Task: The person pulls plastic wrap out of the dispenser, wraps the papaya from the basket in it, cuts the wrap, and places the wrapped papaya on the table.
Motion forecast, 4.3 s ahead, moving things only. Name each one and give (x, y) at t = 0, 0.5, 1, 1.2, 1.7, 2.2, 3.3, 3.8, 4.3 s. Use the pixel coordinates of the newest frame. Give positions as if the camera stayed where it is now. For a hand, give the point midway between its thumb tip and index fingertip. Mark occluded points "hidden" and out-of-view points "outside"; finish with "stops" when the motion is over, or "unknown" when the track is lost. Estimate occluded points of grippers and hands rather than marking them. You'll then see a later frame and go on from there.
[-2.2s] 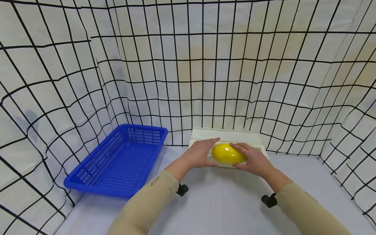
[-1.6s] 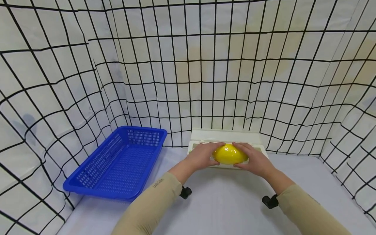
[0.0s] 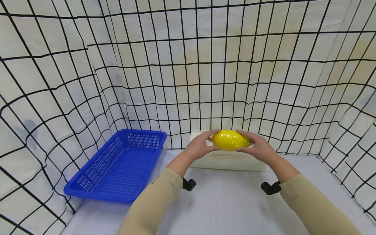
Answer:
yellow papaya: (230, 140) (231, 135) (230, 130) (231, 128) (230, 142) (228, 162) stops
clear plastic wrap sheet: (230, 143) (231, 138) (230, 133) (231, 132) (230, 143) (228, 161) stops
left hand: (213, 139) (213, 134) (213, 129) (213, 128) (213, 141) (209, 160) (216, 162) (216, 160) (217, 158)
right hand: (228, 140) (228, 134) (229, 129) (229, 128) (230, 141) (227, 160) (237, 157) (226, 162) (227, 161)

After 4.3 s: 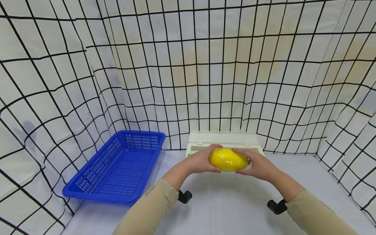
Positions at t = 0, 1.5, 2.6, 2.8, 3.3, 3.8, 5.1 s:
yellow papaya: (229, 160) (226, 157) (226, 148) (227, 146) (227, 138) (227, 132) (227, 167)
clear plastic wrap sheet: (229, 159) (224, 158) (220, 150) (220, 148) (219, 144) (222, 141) (221, 164)
left hand: (215, 158) (214, 156) (210, 147) (211, 145) (210, 137) (210, 132) (210, 165)
right hand: (226, 161) (223, 158) (227, 149) (227, 146) (227, 139) (228, 132) (227, 166)

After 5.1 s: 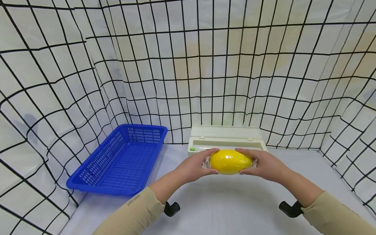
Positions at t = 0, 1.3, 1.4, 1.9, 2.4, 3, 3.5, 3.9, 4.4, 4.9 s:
yellow papaya: (230, 162) (227, 172) stops
clear plastic wrap sheet: (230, 161) (226, 173) (226, 173) (224, 174) (205, 167) stops
left hand: (212, 160) (208, 169) (208, 169) (200, 159) (187, 147) stops
right hand: (229, 161) (224, 170) (224, 170) (223, 169) (213, 153) (191, 148) (185, 149) (188, 150) (191, 150) (193, 151)

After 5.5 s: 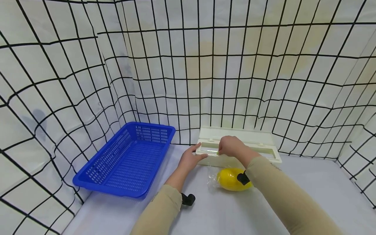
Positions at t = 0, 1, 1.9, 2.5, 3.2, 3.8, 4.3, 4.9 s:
clear plastic wrap sheet: (230, 176) (230, 176) (230, 176) (230, 176) (230, 176) (243, 179) (240, 180) (241, 182)
green slide cutter: (219, 153) (260, 157) (278, 159) stops
left hand: (196, 147) (197, 147) (197, 147) (197, 147) (201, 152) (202, 155) (203, 156) (203, 162)
right hand: (213, 154) (250, 157) (269, 160) (269, 156) (261, 161) (261, 161) (263, 162) (266, 170)

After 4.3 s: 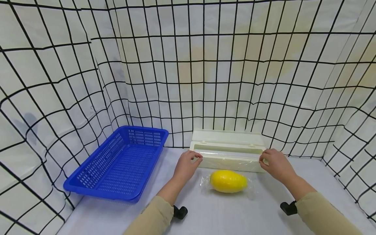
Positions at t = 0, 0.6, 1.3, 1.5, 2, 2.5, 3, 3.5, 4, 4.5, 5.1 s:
yellow papaya: (229, 181) (229, 181) (229, 181) (229, 181) (229, 181) (229, 181) (229, 190) (229, 190) (229, 192) (226, 191) (225, 191)
clear plastic wrap sheet: (229, 177) (230, 179) (230, 185) (230, 186) (230, 188) (229, 189) (228, 189) (229, 189) (227, 194) stops
left hand: (195, 158) (196, 163) (195, 176) (195, 179) (193, 183) (190, 174) (208, 172) (213, 178) (212, 186) (208, 185) (213, 184)
right hand: (253, 162) (256, 170) (260, 186) (260, 189) (257, 193) (256, 189) (239, 191) (236, 188) (230, 182) (229, 177) (225, 184)

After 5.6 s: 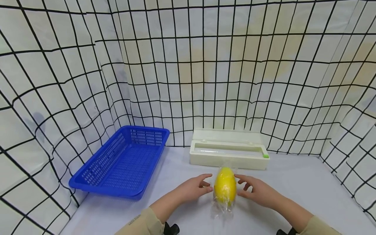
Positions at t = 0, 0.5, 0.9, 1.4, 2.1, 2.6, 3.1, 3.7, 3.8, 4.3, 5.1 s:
clear plastic wrap sheet: (224, 191) (225, 191) (226, 188) stops
left hand: (206, 181) (204, 197) (211, 205) (211, 203) (217, 203) (219, 197) (219, 190) (217, 187) (217, 185) (218, 182) (220, 183)
right hand: (227, 184) (229, 201) (223, 209) (224, 209) (227, 200) (224, 199) (226, 193) (228, 188) (228, 187) (228, 187) (222, 169)

